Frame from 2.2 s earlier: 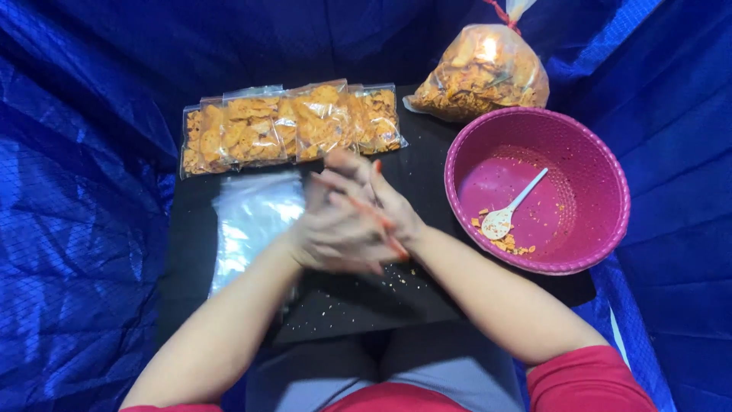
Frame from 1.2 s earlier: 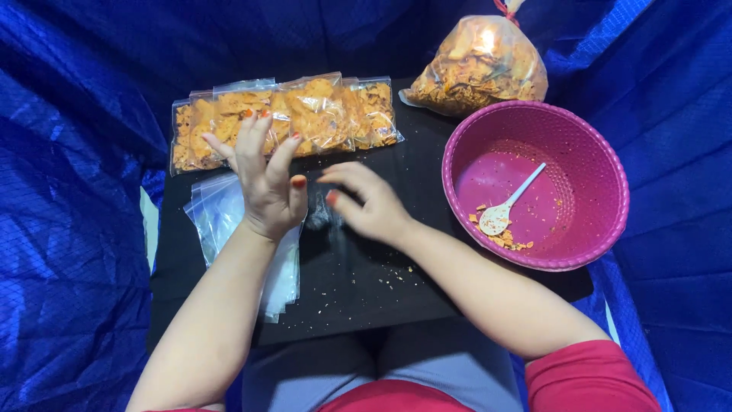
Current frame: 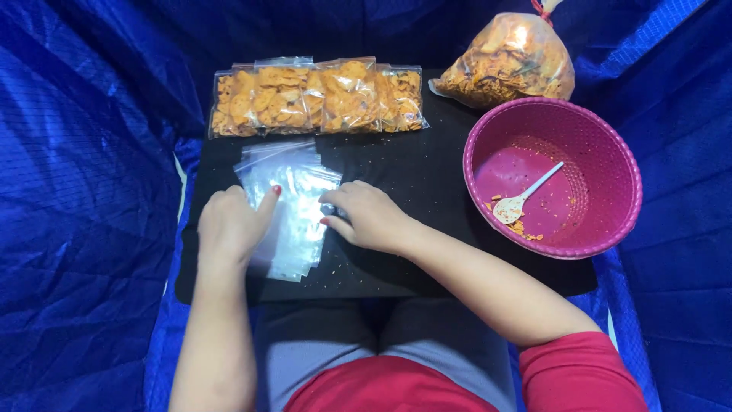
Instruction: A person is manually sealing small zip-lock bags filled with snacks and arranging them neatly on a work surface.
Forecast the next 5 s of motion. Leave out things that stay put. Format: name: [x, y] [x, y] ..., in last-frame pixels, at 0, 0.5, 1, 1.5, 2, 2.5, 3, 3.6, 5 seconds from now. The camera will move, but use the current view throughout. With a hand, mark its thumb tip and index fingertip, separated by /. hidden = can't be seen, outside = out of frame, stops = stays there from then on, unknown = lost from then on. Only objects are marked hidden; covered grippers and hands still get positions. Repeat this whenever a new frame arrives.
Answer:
stack of empty clear zip-lock bags: [288, 211] [291, 213] [293, 206] [294, 201] [335, 201] [339, 203] [352, 203] [353, 198] [340, 201]
left hand: [269, 191]/[240, 205] [287, 205]/[251, 200] [283, 201]/[250, 198] [286, 208]/[266, 193] [318, 201]/[331, 195] [333, 221]/[356, 147] [337, 210]/[367, 186] [346, 197]/[371, 173] [327, 209]/[329, 202]
right hand: [326, 217]/[323, 200] [325, 225]/[319, 206] [312, 248]/[306, 228] [319, 236]/[313, 229] [367, 208]/[376, 134] [371, 214]/[370, 192] [366, 208]/[374, 195] [379, 209]/[380, 174] [372, 195]/[361, 184]

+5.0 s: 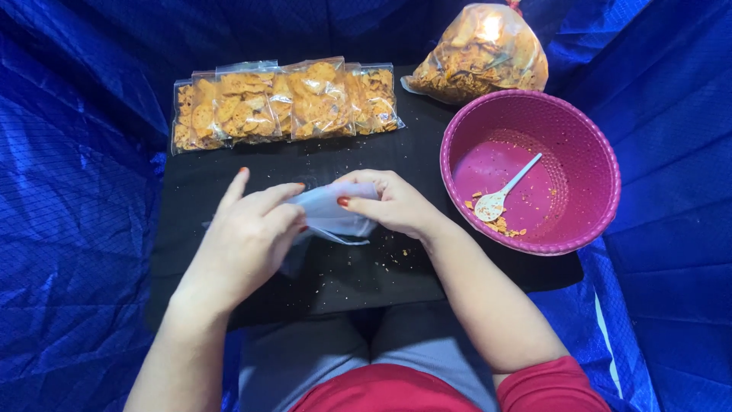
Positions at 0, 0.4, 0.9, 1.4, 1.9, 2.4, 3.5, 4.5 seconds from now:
stack of empty clear zip-lock bags: [313, 215] [300, 223] [302, 223] [247, 213] [224, 219] [208, 216] stops
small zip-lock bag of orange chips: [318, 98] [318, 98] [318, 98] [318, 98] [318, 98] [318, 98] [313, 84] [315, 94]
left hand: [298, 227]/[299, 219] [290, 216]/[285, 209] [295, 228]/[290, 208] [215, 207]/[222, 192] [206, 222]/[170, 205] [273, 143]/[262, 181] [282, 86]/[296, 110] [291, 100]/[289, 70]
right hand: [345, 207]/[333, 196] [334, 241]/[327, 188] [329, 219]/[330, 211] [342, 225]/[336, 179] [340, 217]/[333, 200] [352, 178]/[335, 180] [347, 99]/[352, 98] [336, 89]/[330, 81]

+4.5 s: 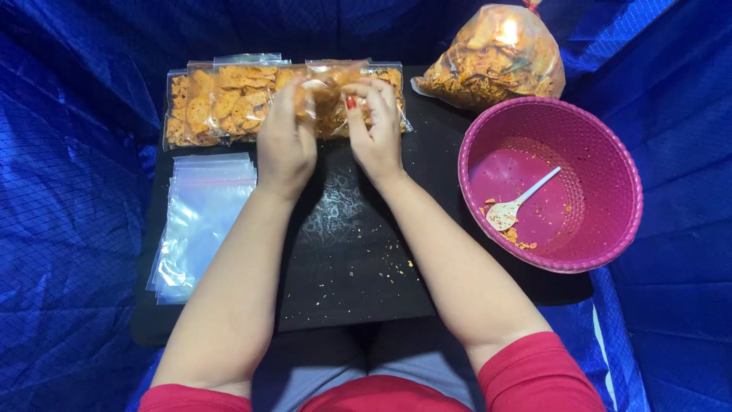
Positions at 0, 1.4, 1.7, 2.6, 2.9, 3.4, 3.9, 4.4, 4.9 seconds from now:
small zip-lock bag of orange chips: [327, 105] [326, 128] [326, 132] [331, 140] [326, 132] [332, 141] [328, 141] [304, 115] [299, 113]
left hand: [301, 110]/[300, 77] [306, 137]/[297, 128] [327, 148]/[324, 121] [333, 146]/[313, 111] [322, 125]/[304, 101] [314, 128]/[313, 103] [329, 136]/[313, 112] [297, 116]/[280, 92] [297, 111]/[277, 99]
right hand: [348, 100]/[343, 91] [348, 113]/[341, 101] [341, 116]/[339, 98] [349, 120]/[343, 113] [348, 118]/[345, 120] [348, 119]/[343, 113] [339, 115]/[340, 106] [334, 158]/[336, 76] [331, 131]/[331, 111]

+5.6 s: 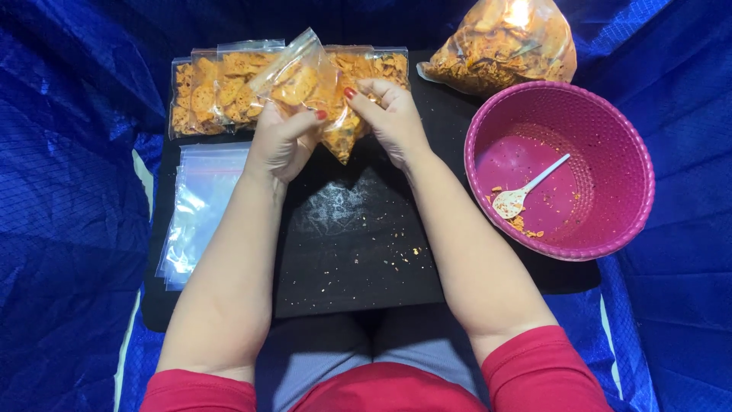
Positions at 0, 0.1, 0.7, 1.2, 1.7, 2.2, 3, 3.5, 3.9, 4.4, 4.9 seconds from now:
small zip-lock bag of orange chips: [313, 97] [313, 96] [310, 97] [306, 95] [304, 92] [306, 93] [310, 94] [305, 100] [301, 99] [298, 99] [312, 114]
left hand: [326, 119]/[302, 75] [327, 124]/[301, 74] [305, 112]/[297, 76] [309, 112]/[293, 76] [309, 107]/[302, 81] [316, 117]/[301, 82] [311, 97]/[304, 75] [300, 110]/[298, 92] [304, 94]/[288, 86] [311, 97]/[289, 87] [308, 102]/[309, 97]
right hand: [349, 93]/[349, 85] [349, 91]/[348, 82] [351, 104]/[342, 80] [352, 100]/[348, 95] [354, 91]/[347, 86] [346, 101]/[349, 102] [346, 102]/[344, 103] [342, 95]/[342, 110] [338, 105]/[338, 114] [328, 106]/[332, 113] [336, 96]/[339, 98]

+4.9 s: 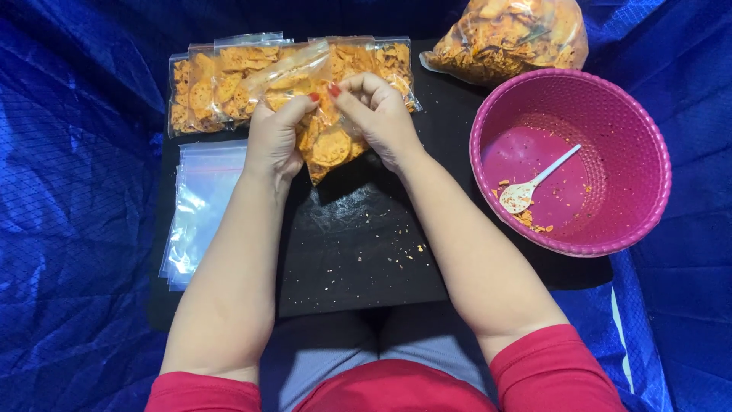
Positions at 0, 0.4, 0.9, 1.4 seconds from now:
small zip-lock bag of orange chips: [312, 112] [304, 93] [270, 104] [312, 147]
left hand: [308, 100]/[309, 95] [276, 65]/[295, 63] [236, 74]/[254, 69] [256, 86]/[300, 94]
right hand: [336, 94]/[339, 95] [335, 111]/[340, 93] [367, 88]/[366, 100] [319, 139]/[320, 111]

